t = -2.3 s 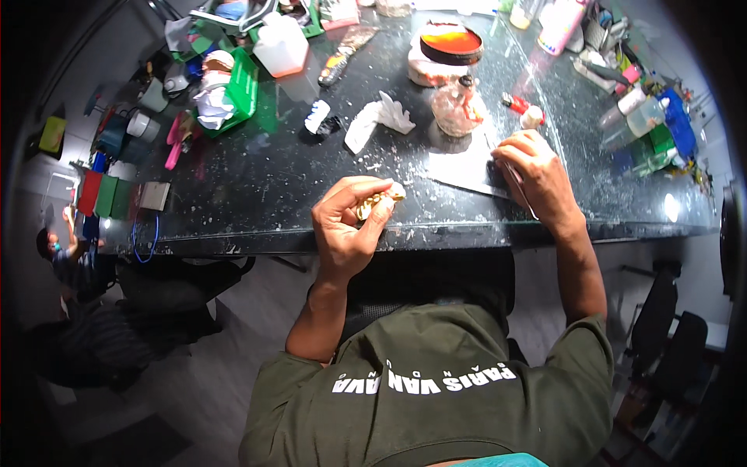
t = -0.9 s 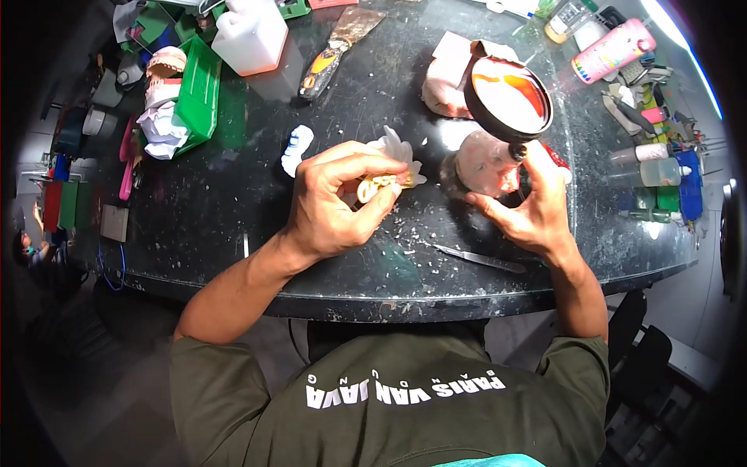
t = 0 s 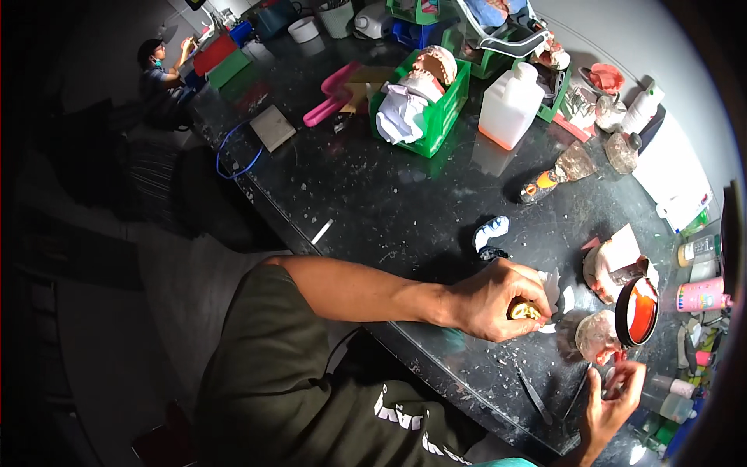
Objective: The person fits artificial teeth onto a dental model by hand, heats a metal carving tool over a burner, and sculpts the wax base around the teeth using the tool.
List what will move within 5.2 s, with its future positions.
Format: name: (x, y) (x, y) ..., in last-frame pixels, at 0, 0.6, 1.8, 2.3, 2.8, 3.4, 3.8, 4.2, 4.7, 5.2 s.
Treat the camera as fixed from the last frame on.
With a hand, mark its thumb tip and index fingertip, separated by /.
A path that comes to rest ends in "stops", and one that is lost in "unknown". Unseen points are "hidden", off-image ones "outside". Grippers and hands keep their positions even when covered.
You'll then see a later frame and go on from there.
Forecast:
yellow dental model with teeth: (524, 311) (525, 297) (518, 328) (515, 341) stops
flat-handled metal scalpel: (533, 395) (539, 391) (557, 414) (549, 412) stops
left hand: (536, 322)/(543, 313) (537, 307)/(545, 297) (520, 335)/(539, 325) (514, 350)/(533, 339) (512, 353)/(530, 344) stops
right hand: (596, 370)/(617, 366) (541, 392)/(549, 388) (546, 393)/(555, 384) (528, 382)/(546, 379) (531, 379)/(541, 383) (531, 378)/(541, 382) (531, 378)/(541, 380) (529, 379)/(538, 384) stops

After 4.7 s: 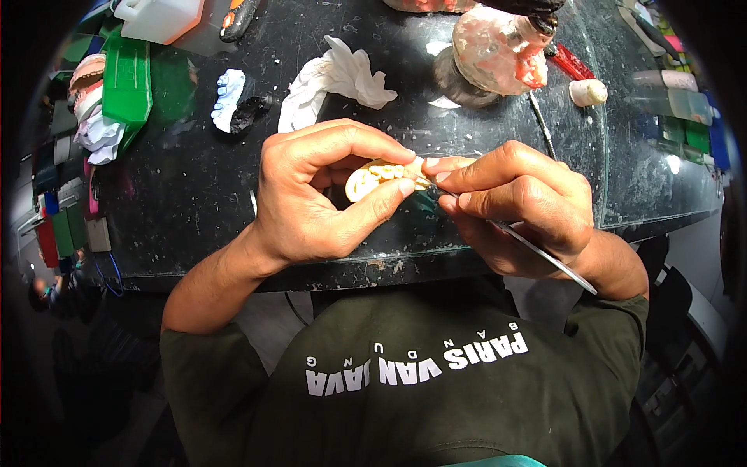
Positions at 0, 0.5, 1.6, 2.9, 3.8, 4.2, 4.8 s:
yellow dental model with teeth: (385, 177) (383, 169) (416, 171) stops
flat-handled metal scalpel: (514, 233) (516, 230) (526, 221) (526, 218) (523, 228) stops
left hand: (397, 183)/(407, 156) (395, 179)/(397, 154) (411, 181)/(422, 112) (401, 171)/(406, 120) (407, 170)/(413, 113) stops
right hand: (449, 196)/(465, 194) (449, 196)/(471, 194) (461, 196)/(488, 188) (467, 186)/(488, 182) (457, 190)/(479, 187) (458, 196)/(483, 191) (458, 194)/(487, 191)

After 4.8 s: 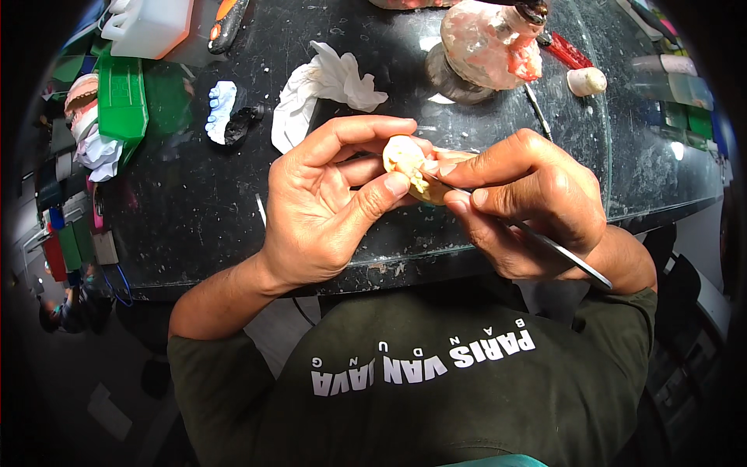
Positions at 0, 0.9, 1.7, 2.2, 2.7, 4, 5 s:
left hand: (400, 175)/(404, 115) (393, 168)/(413, 122) (396, 173)/(415, 130) (397, 175)/(417, 129) (397, 176)/(417, 129) (393, 175)/(413, 129) (401, 183)/(407, 119)
right hand: (455, 196)/(483, 193) (459, 190)/(481, 184) (441, 193)/(470, 190) (446, 188)/(474, 188) (445, 190)/(474, 190) (449, 199)/(466, 193) (446, 208)/(478, 201)

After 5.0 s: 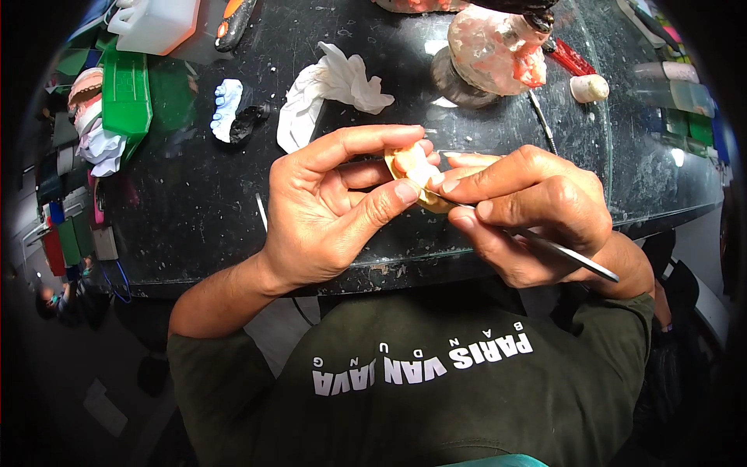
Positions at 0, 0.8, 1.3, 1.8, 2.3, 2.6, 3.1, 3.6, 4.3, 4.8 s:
flat-handled metal scalpel: (526, 233) (527, 229) (529, 226) (525, 229) (524, 239) (523, 239) (525, 241) (528, 243) (547, 235) (505, 203)
left hand: (405, 185)/(412, 122) (404, 181)/(406, 117) (398, 176)/(407, 114) (405, 184)/(411, 126) (405, 184)/(411, 127) (406, 185)/(410, 126) (407, 187)/(411, 128) (396, 176)/(396, 128) (396, 173)/(399, 115) (401, 181)/(407, 140)
right hand: (449, 211)/(481, 204) (456, 200)/(482, 189) (456, 195)/(482, 186) (449, 198)/(474, 191) (444, 203)/(477, 204) (445, 202)/(478, 205) (446, 204)/(480, 206) (454, 204)/(483, 202) (482, 232)/(472, 161) (443, 190)/(453, 153)

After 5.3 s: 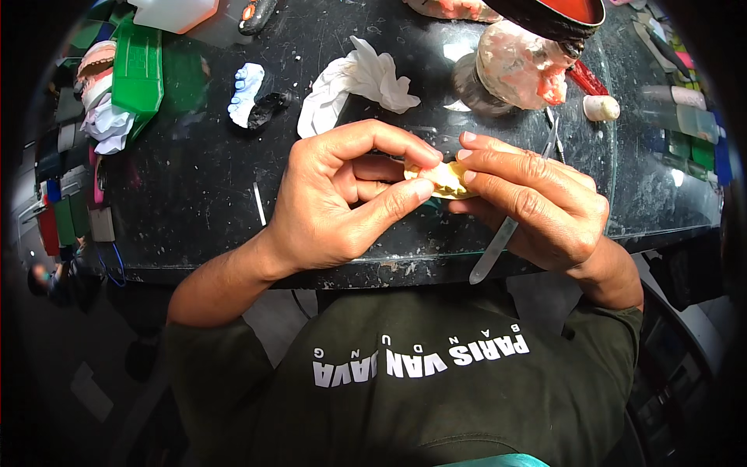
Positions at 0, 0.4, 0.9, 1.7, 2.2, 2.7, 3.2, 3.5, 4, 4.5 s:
yellow dental model with teeth: (441, 180) (438, 182) (436, 184) (445, 190) (445, 187) (442, 192) (445, 188) (444, 195) (445, 196) (442, 184)
left hand: (417, 184)/(426, 158) (416, 188)/(427, 160) (417, 199)/(431, 177) (419, 201)/(428, 161) (425, 210)/(429, 171) (418, 211)/(427, 167) (415, 197)/(427, 165) (402, 177)/(424, 175) (416, 215)/(435, 168) (423, 228)/(438, 151)
right hand: (463, 196)/(473, 166) (462, 199)/(468, 168) (479, 202)/(472, 172) (456, 212)/(473, 168) (459, 206)/(465, 159) (457, 211)/(472, 170) (459, 206)/(476, 166) (461, 208)/(474, 168) (466, 201)/(472, 165) (464, 187)/(469, 155)

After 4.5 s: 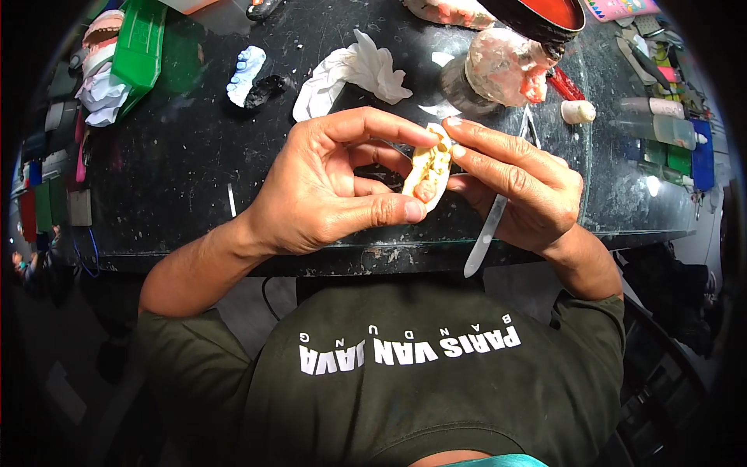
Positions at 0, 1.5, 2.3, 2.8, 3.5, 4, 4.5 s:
yellow dental model with teeth: (430, 169) (406, 147) (395, 142) (377, 132) (384, 125) (382, 124) (375, 127)
flat-handled metal scalpel: (503, 198) (509, 190) (520, 196) (500, 208) (439, 206) stops
thin metal wax carving tool: (535, 131) (535, 131) (535, 131) (535, 131) (535, 131) (533, 128) (569, 117)
left hand: (411, 210)/(427, 140) (412, 186)/(407, 96) (400, 175)/(408, 93) (385, 167)/(391, 84) (396, 166)/(396, 75) (391, 161)/(397, 74) (387, 159)/(387, 75)
right hand: (450, 175)/(456, 142) (457, 190)/(466, 158) (467, 179)/(487, 171) (463, 177)/(461, 168) (466, 197)/(453, 182) (536, 132)/(547, 130) (567, 123)/(576, 118)

